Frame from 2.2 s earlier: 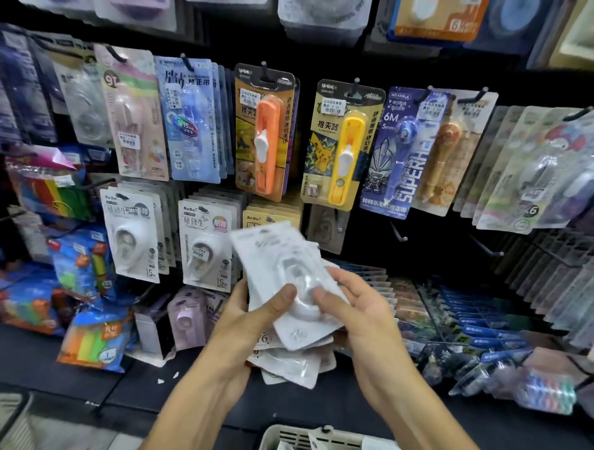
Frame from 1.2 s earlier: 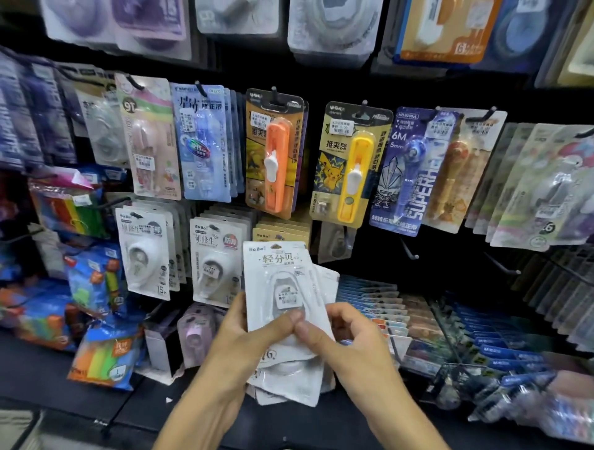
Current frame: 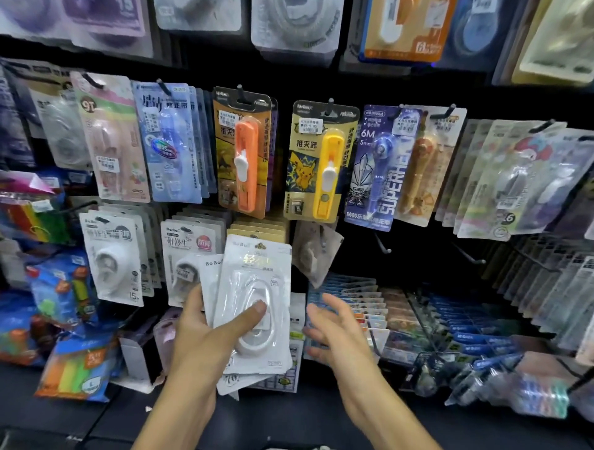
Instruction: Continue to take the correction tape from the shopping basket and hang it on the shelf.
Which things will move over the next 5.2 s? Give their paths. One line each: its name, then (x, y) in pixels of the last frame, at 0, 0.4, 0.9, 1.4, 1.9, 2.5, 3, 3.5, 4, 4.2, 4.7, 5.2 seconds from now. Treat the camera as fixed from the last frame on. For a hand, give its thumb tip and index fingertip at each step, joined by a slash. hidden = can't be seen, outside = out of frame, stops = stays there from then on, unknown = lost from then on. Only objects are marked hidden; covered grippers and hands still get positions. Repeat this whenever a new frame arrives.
white correction tape pack: (253, 304) (325, 288) (318, 243) hidden hidden hidden hidden hidden hidden hidden hidden hidden
white correction tape pack: hidden (244, 311) (259, 314) (316, 302) (303, 253) (338, 292) stops
white correction tape pack: hidden hidden hidden hidden hidden hidden hidden outside (342, 436) (285, 425) (278, 412) hidden
left hand: (268, 315)/(242, 280) (233, 291)/(232, 273) (247, 289)/(247, 271) (272, 301)/(260, 260) (269, 319)/(258, 269) (285, 309)/(277, 285) outside (330, 447)/(327, 431) (349, 437)/(340, 429) (301, 448)/(289, 417) (290, 439)/(296, 434) (275, 446)/(271, 428)
right hand: (296, 310)/(304, 293) (333, 296)/(338, 292) (294, 299)/(304, 278) (340, 299)/(346, 293) (317, 250)/(324, 251) (363, 359)/(358, 355) outside outside outside outside (346, 416)/(345, 430) outside

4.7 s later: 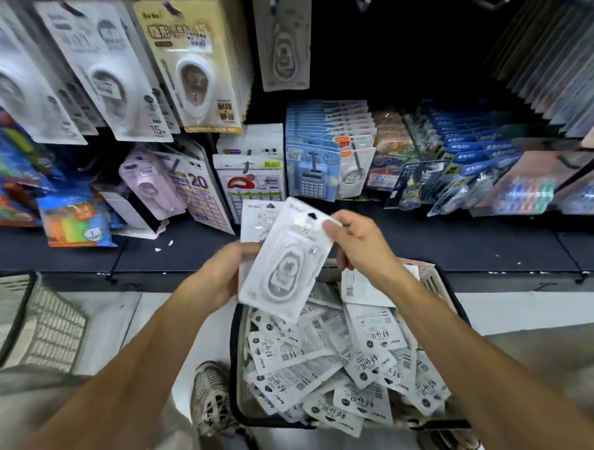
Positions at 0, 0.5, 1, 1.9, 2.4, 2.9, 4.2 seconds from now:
white correction tape pack: (288, 262) (287, 280) hidden hidden hidden hidden hidden
white correction tape pack: hidden hidden hidden (264, 273) (230, 182) (152, 87) (291, 74)
white correction tape pack: hidden hidden hidden hidden (322, 222) (311, 95) hidden
left hand: (273, 245)/(281, 244) (262, 254)/(257, 242) (281, 254)/(267, 242) (269, 271)/(252, 254) (240, 182)/(228, 151) (156, 73)/(138, 35) (162, 66)/(149, 53)
right hand: (326, 223)/(325, 234) (309, 269)/(300, 272) (321, 314)/(319, 296) (316, 329)/(312, 297) (343, 229)/(337, 243) (345, 93)/(332, 120) (312, 97)/(310, 73)

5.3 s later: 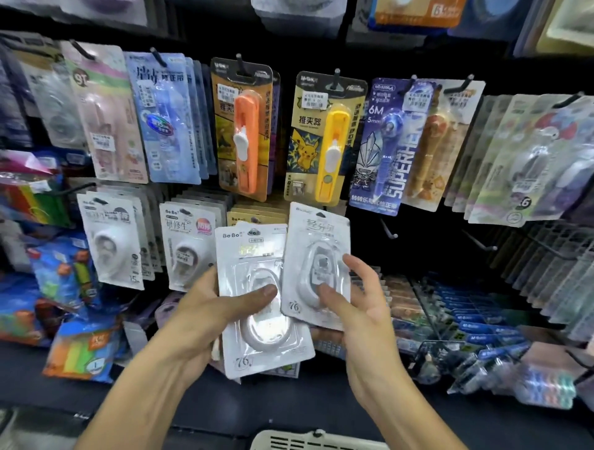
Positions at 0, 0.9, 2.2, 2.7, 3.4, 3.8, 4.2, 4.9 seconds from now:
white correction tape pack: hidden (251, 291) (305, 290) (302, 244) (319, 291) stops
white correction tape pack: hidden hidden hidden hidden hidden outside (232, 436) hidden
left hand: (270, 306)/(260, 266) (274, 289)/(252, 258) (258, 271)/(251, 237) (272, 285)/(252, 237) outside/(273, 448) (268, 445)/(266, 419) (241, 396)/(244, 396) outside/(272, 420)
right hand: (318, 288)/(338, 258) (296, 285)/(312, 257) (328, 293)/(332, 269) (314, 253)/(322, 259) outside outside outside (283, 446)/(273, 428)

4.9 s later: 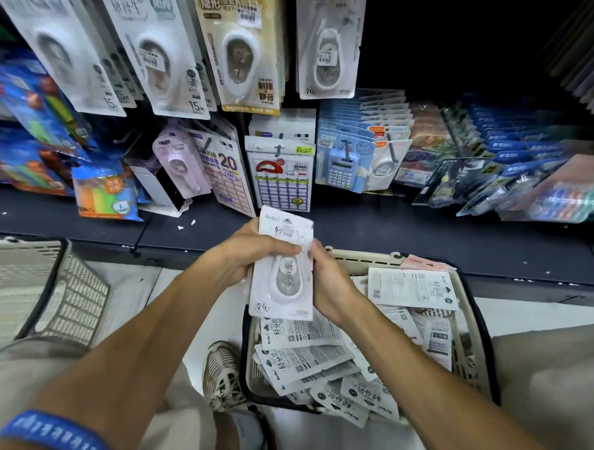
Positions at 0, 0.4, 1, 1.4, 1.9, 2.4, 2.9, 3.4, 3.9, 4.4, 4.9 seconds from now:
white correction tape pack: (283, 264) (235, 247) hidden hidden hidden hidden hidden hidden hidden hidden hidden
white correction tape pack: hidden (314, 274) (255, 240) (248, 241) hidden hidden hidden hidden hidden hidden hidden
white correction tape pack: hidden hidden hidden (308, 283) (266, 256) hidden hidden hidden hidden hidden hidden
white correction tape pack: hidden hidden hidden hidden (316, 284) (287, 253) (276, 215) (259, 206) hidden hidden hidden
white correction tape pack: hidden hidden hidden hidden hidden hidden hidden (313, 213) (298, 206) (276, 210) (248, 132)
white correction tape pack: hidden hidden hidden hidden hidden hidden hidden hidden hidden (306, 346) (339, 172)
left hand: (300, 252)/(289, 230) (251, 242)/(233, 216) (276, 237)/(259, 220) (271, 239)/(244, 219) (284, 241)/(277, 231) (299, 245)/(297, 234) (290, 217)/(276, 196) (285, 203)/(259, 182) (299, 221)/(293, 197) (288, 224)/(265, 193) (253, 149)/(223, 93)
right hand: (300, 248)/(291, 237) (331, 283)/(321, 281) (319, 341)/(301, 311) (328, 276)/(324, 282) (329, 235)/(327, 244) (335, 207)/(334, 216) (312, 344)/(296, 308) (330, 215)/(319, 214) (322, 217)/(310, 224) (323, 340)/(319, 347) (358, 165)/(343, 175)

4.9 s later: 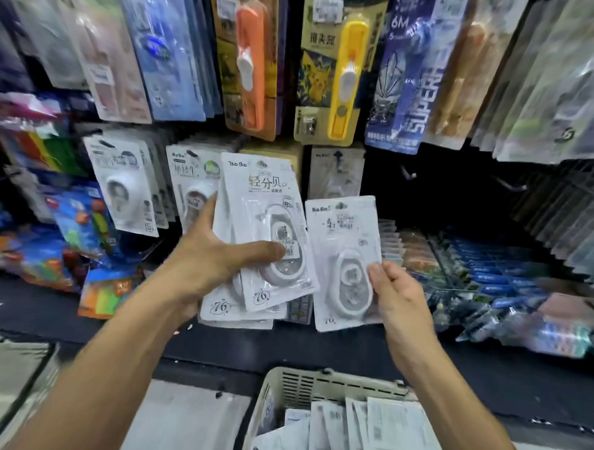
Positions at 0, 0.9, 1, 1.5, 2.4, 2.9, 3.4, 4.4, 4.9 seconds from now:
white correction tape pack: hidden hidden hidden hidden hidden hidden hidden (256, 181) (284, 183)
white correction tape pack: (270, 232) (338, 148) (354, 161) hidden hidden hidden hidden hidden hidden
white correction tape pack: hidden (279, 186) (270, 189) (346, 177) hidden hidden hidden hidden hidden
white correction tape pack: hidden hidden hidden (255, 168) (321, 140) (240, 147) (276, 165) (335, 167) (343, 140)
white correction tape pack: hidden hidden hidden hidden (265, 138) (351, 170) (341, 130) hidden hidden
left hand: (276, 252)/(251, 196) (306, 200)/(302, 165) (288, 196)/(283, 163) (272, 168)/(257, 138) (304, 170)/(284, 134) (262, 177)/(236, 136) (283, 196)/(277, 149) (261, 177)/(243, 129) (301, 180)/(274, 134)
right hand: (362, 258)/(349, 266) (340, 165)/(340, 169) (360, 177)/(359, 176) (355, 191)/(354, 171) (336, 164)/(337, 157) (356, 184)/(381, 151) (307, 171)/(312, 160) (336, 183)/(344, 167) (316, 181)/(327, 166)

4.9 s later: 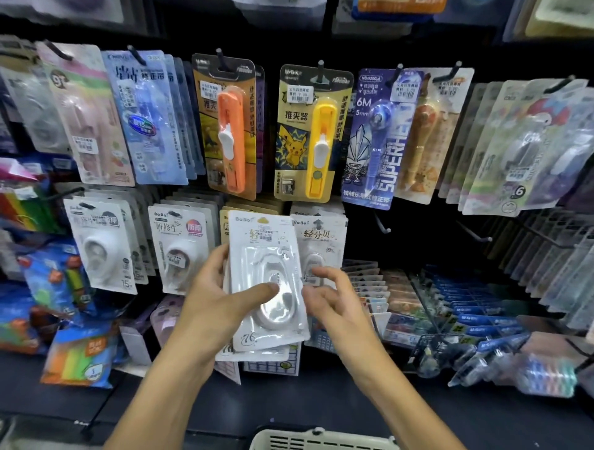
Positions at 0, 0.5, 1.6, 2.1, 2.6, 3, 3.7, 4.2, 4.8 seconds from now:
white correction tape pack: hidden (231, 277) (397, 291) (380, 270) (365, 252) stops
white correction tape pack: (267, 281) (323, 278) (301, 255) stops
white correction tape pack: hidden hidden hidden (404, 420) outside (366, 439) (345, 406) hidden hidden
white correction tape pack: hidden hidden hidden hidden hidden hidden outside (305, 438) outside
white correction tape pack: hidden hidden hidden hidden hidden hidden hidden outside (344, 445)
left hand: (283, 291)/(257, 246) (228, 261)/(223, 243) (332, 298)/(321, 253) (325, 347)/(324, 316) outside outside (343, 406)/(353, 403) (318, 443)/(309, 410) (345, 421)/(359, 445)
right hand: (296, 292)/(307, 270) (331, 296)/(337, 268) (410, 298)/(409, 273) (380, 359)/(370, 344) outside (412, 417)/(406, 407) (397, 422)/(391, 431) outside (376, 423)/(374, 439)

